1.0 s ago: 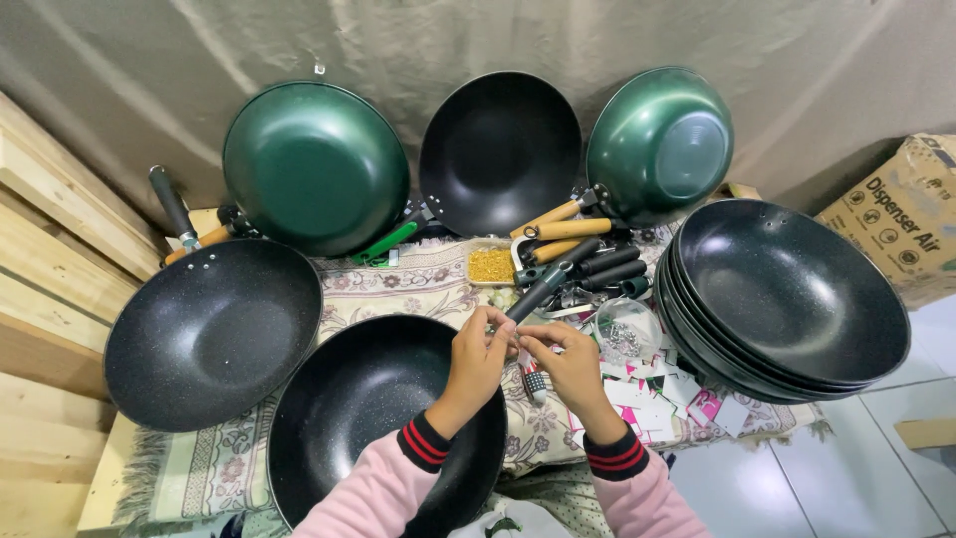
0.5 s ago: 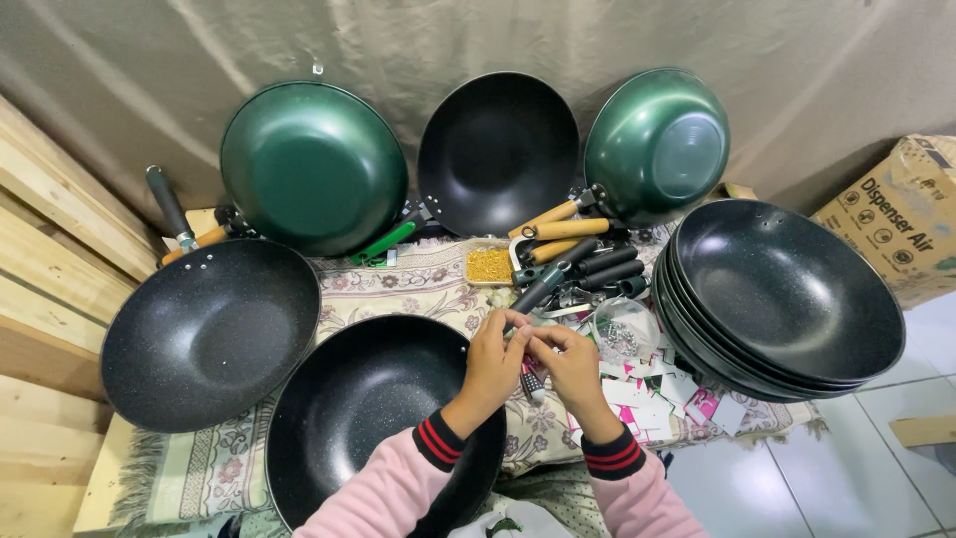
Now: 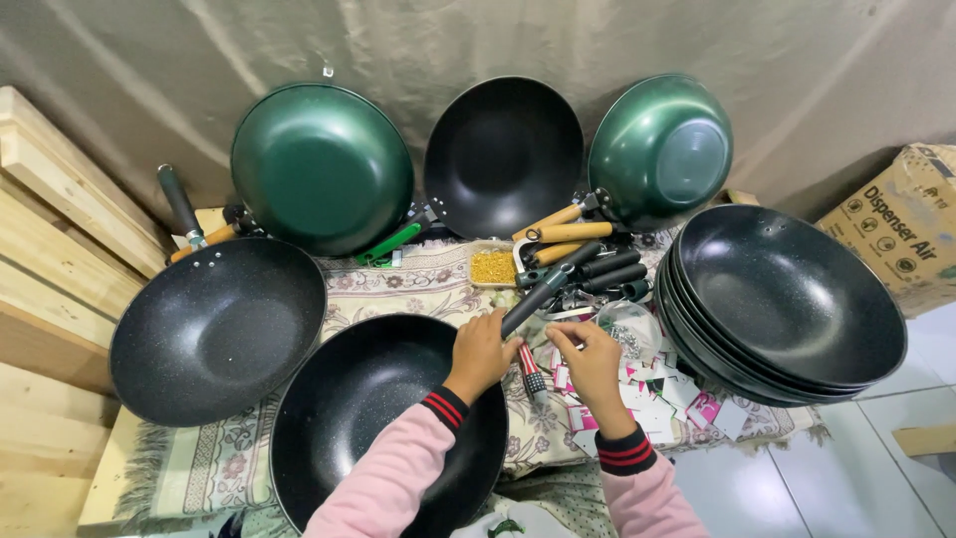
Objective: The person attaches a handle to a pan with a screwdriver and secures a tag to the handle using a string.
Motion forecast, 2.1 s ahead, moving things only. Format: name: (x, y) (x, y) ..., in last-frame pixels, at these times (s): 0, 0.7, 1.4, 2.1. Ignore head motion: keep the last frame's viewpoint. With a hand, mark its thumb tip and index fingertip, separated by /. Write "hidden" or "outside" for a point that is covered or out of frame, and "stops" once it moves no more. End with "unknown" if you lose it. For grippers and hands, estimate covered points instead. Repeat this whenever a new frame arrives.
black speckled wok with dark handle: (390, 423) (345, 458) (331, 469) (332, 464)
left hand: (521, 342)/(503, 310) (487, 369)/(473, 349) (498, 349)/(483, 323) (526, 299)/(527, 297)
right hand: (548, 332)/(551, 326) (547, 321)/(551, 318) (530, 306)/(529, 300) (527, 303)/(526, 297)

